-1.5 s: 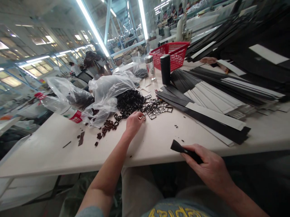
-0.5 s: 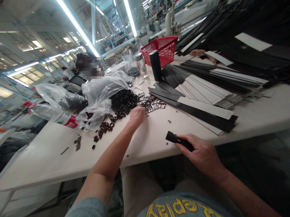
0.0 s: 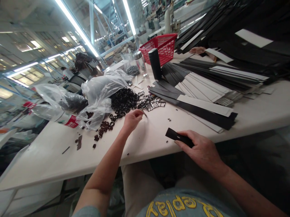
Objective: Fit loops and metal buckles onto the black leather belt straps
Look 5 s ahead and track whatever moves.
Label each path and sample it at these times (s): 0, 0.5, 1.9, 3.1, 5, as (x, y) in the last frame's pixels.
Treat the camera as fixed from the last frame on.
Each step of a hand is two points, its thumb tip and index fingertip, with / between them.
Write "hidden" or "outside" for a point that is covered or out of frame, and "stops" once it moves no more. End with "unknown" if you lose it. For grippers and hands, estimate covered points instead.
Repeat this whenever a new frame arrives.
black leather belt strap: (179, 137) (177, 131) (174, 139) (165, 140) hidden
metal belt buckle: (145, 115) (157, 128) (168, 137) (170, 144) hidden
left hand: (141, 116)/(143, 114) (153, 127)/(153, 125) (165, 136)/(163, 135) (166, 139)/(160, 138) (186, 186)/(190, 185)
right hand: (177, 139)/(177, 134) (174, 133)/(174, 128) (169, 142)/(170, 135) (169, 148)/(172, 157) unknown

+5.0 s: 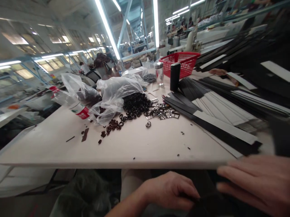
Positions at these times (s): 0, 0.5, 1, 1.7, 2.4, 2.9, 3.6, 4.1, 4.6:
black leather belt strap: hidden (181, 130) (182, 124) (183, 124) (178, 124) (177, 124) stops
metal belt buckle: hidden (182, 154) (190, 151) (190, 145) (188, 145) (185, 144) (184, 143) stops
black belt loop: (148, 125) (148, 125) (148, 125) (148, 125) (162, 127) (180, 136) stops
left hand: (202, 209)/(204, 210) (185, 159)/(184, 161) (193, 159)/(191, 164) (162, 144)/(162, 144) (161, 129)/(159, 130) (179, 140)/(176, 139) (180, 138)/(180, 136) (179, 135)/(182, 136) (179, 137)/(180, 134)

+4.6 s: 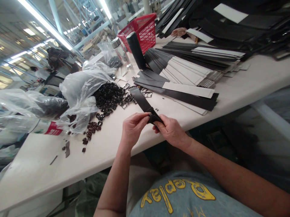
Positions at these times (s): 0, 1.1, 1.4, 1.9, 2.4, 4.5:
black leather belt strap: (144, 104) (144, 103) (148, 102) (148, 101) (149, 102) outside
metal belt buckle: (156, 120) (158, 119) (162, 120) (161, 119) (162, 118) hidden
black belt loop: (151, 116) (156, 117) (161, 121) (160, 118) (162, 117) hidden
left hand: (149, 118)/(150, 114) (155, 120)/(155, 116) (159, 125)/(160, 120) (157, 122)/(157, 117) (157, 121)/(162, 118) (155, 118)/(155, 112)
right hand: (154, 122)/(154, 124) (154, 122)/(155, 125) (157, 123)/(156, 122) (157, 123)/(157, 122) (156, 122)/(155, 122) (263, 8)/(251, 32)

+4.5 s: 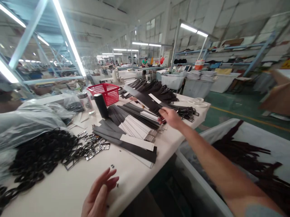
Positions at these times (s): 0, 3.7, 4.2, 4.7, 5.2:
black leather belt strap: (146, 100) hidden outside (111, 180) (111, 179)
black belt loop: hidden hidden hidden (31, 181) (19, 175)
left hand: (103, 182)/(107, 171) outside outside (25, 189)/(31, 183) (18, 175)/(22, 178)

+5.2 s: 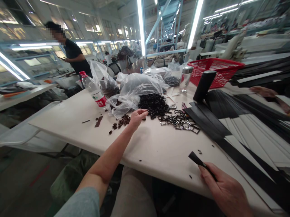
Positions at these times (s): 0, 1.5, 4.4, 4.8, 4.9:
black leather belt strap: (200, 163) (169, 174) hidden (169, 191) (169, 192)
black belt loop: (148, 112) (153, 146) hidden hidden hidden
left hand: (148, 112)/(148, 114) (152, 144)/(152, 139) unknown
right hand: (201, 167)/(199, 166) (168, 176)/(170, 187) unknown

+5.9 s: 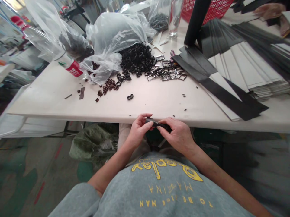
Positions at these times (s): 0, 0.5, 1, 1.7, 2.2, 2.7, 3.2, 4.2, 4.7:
black leather belt strap: (159, 124) (160, 126) (191, 106) (190, 106) (190, 106) (172, 112) (169, 109) (167, 113) (170, 112)
metal belt buckle: hidden hidden hidden hidden (150, 76) (155, 95) (159, 97) (164, 112) (167, 112)
left hand: (153, 123)/(152, 116) (152, 121)/(153, 124) (133, 94)/(134, 96) (164, 76)/(166, 78) (151, 71)/(148, 77) (153, 93)/(152, 95) (154, 102)/(152, 102) (159, 107)/(157, 106) (163, 112)/(160, 108)
right hand: (159, 126)/(159, 126) (161, 126)/(159, 127) (191, 108)/(191, 110) (191, 108)/(190, 109) (191, 108)/(190, 109) (173, 114)/(172, 117) (173, 110)/(172, 110) (168, 113)/(167, 113) (169, 113)/(169, 111)

